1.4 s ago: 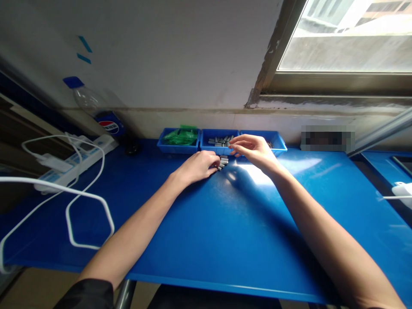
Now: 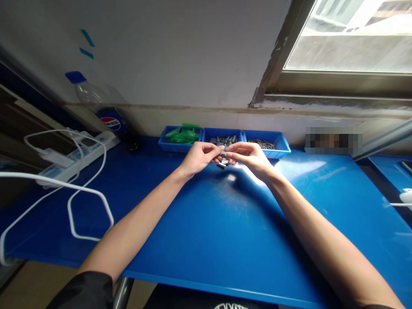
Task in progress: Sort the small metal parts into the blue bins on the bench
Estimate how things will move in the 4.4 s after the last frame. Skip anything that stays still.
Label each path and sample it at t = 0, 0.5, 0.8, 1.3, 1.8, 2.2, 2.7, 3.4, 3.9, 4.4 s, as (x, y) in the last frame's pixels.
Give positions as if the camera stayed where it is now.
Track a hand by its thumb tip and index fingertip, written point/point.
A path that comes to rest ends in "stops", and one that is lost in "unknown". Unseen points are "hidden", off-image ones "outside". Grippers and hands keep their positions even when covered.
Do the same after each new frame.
small metal cylinder: (224, 154) (235, 143) hidden hidden hidden hidden hidden hidden hidden hidden
small metal cylinder: hidden hidden (222, 168) (227, 154) (228, 149) (238, 137) hidden hidden hidden hidden
small metal cylinder: hidden hidden hidden hidden hidden hidden (226, 163) (225, 161) (225, 154) (229, 155)
left hand: (230, 148)/(223, 157) (223, 161)/(224, 162) (221, 168)/(222, 168) (227, 156)/(224, 156) (229, 147)/(222, 150) (226, 163)/(228, 162) (226, 164)/(227, 160) (225, 164)/(225, 163) (223, 155)/(222, 157) (220, 153)/(221, 156)
right hand: (228, 156)/(226, 152) (236, 143)/(236, 142) (236, 143)/(237, 143) (237, 154)/(233, 148) (229, 149)/(228, 149) (238, 141)/(239, 139) (237, 140)/(237, 140) (230, 155)/(229, 161) (229, 157)/(227, 154) (230, 158)/(229, 153)

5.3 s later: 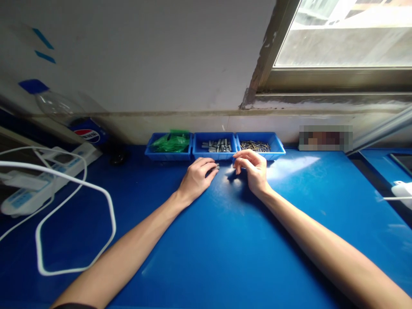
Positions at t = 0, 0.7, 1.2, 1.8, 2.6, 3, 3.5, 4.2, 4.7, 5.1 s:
left hand: (218, 170)/(219, 168) (220, 171)/(217, 167) (218, 168)/(217, 166) (215, 170)/(217, 170) (214, 162)/(212, 160) (218, 171)/(213, 165) (217, 165)/(215, 167) (212, 169)/(210, 173) (214, 172)/(214, 175) (214, 172)/(214, 175)
right hand: (237, 160)/(235, 159) (232, 161)/(231, 160) (219, 172)/(219, 165) (234, 158)/(233, 150) (218, 173)/(219, 165) (218, 175)/(217, 169) (224, 164)/(223, 152) (228, 167)/(241, 178) (227, 170)/(237, 179) (227, 170)/(236, 178)

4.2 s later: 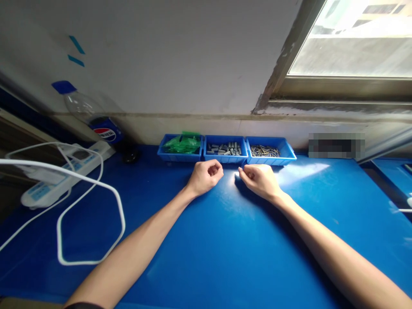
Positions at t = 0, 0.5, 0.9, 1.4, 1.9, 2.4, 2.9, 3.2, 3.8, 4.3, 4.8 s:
blue plastic bin: (225, 149) (225, 149) (225, 149) (225, 149) (225, 149) (225, 149) (228, 154) (230, 153) (230, 158) (231, 152) (233, 151)
left hand: (223, 171)/(221, 176) (224, 175)/(224, 178) (224, 175)/(224, 178) (218, 160)/(224, 156) (217, 162)/(220, 167) (218, 167)/(220, 171) (234, 175)/(239, 169) (232, 174)/(237, 170) (235, 180)/(237, 178) (237, 189)/(241, 173) (233, 190)/(232, 175)
right hand: (238, 171)/(252, 182) (237, 173)/(247, 182) (237, 173)/(246, 182) (238, 171)/(247, 181) (245, 164)/(251, 172) (246, 161)/(252, 144) (245, 161)/(252, 157) (247, 162)/(252, 159) (250, 168)/(255, 168) (252, 163)/(259, 164) unknown

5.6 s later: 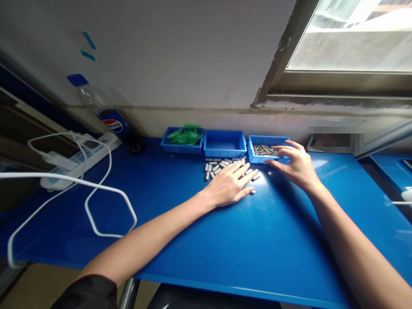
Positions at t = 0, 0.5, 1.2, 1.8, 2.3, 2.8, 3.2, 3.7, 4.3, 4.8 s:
blue plastic bin: (270, 149) (248, 146) (230, 152) (220, 156) (237, 151) (242, 150) (246, 140) (267, 133) (268, 144) (268, 144)
left hand: (253, 191)/(255, 175) (254, 168)/(244, 137) unknown
right hand: (267, 159)/(274, 160) (254, 160)/(261, 159) (238, 159)/(249, 144) (239, 165)/(243, 145) (244, 162)/(244, 148) (252, 162)/(254, 156) (239, 169)/(237, 175) (276, 150)/(273, 147) (272, 157)/(274, 150) (236, 160)/(231, 159)

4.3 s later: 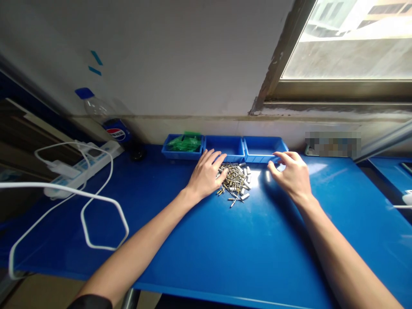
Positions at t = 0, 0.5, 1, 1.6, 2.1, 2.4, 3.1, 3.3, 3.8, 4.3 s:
blue plastic bin: (183, 147) (183, 147) (179, 146) (158, 151) (203, 153) (244, 156) (239, 157) (234, 156) (187, 135) (180, 143)
left hand: (226, 170)/(226, 156) (217, 169)/(220, 161) (188, 170)/(192, 169) (180, 160)/(190, 154) (221, 177)/(207, 148) (244, 183)/(227, 135) (240, 172)/(229, 138) (233, 169)/(221, 138) (187, 147)/(173, 126) (184, 155)/(189, 143)
right hand: (271, 162)/(272, 155) (235, 166)/(231, 165) (193, 157)/(192, 157) (182, 161)/(185, 159) (214, 180)/(215, 147) (249, 176)/(237, 159) (257, 169)/(250, 175) (256, 171)/(253, 166) (201, 168)/(200, 165) (198, 152)/(194, 154)

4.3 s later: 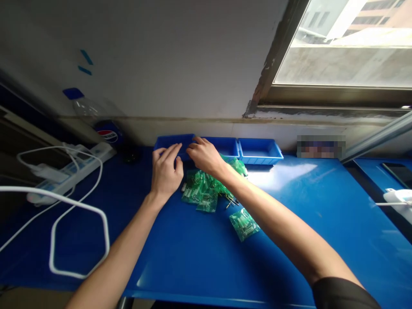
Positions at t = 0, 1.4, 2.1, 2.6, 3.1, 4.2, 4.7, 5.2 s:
bagged green circuit board: (245, 224) (245, 224) (245, 210) (237, 180) (204, 161) (180, 153) stops
bagged green circuit board: hidden hidden hidden hidden hidden (237, 180) (240, 180) (250, 167)
left hand: (178, 158)/(184, 146) (217, 181)/(224, 177) (232, 194)/(236, 177) (232, 186)/(231, 185) (204, 159)/(204, 166) (215, 167)/(221, 173) (215, 167)/(221, 174) (218, 170)/(222, 173)
right hand: (193, 154)/(189, 156) (251, 173)/(248, 167) (246, 213)/(249, 202) (246, 181)/(244, 187) (246, 177)/(241, 174) (244, 177)/(241, 165) (250, 175)/(244, 169) (261, 171)/(265, 165)

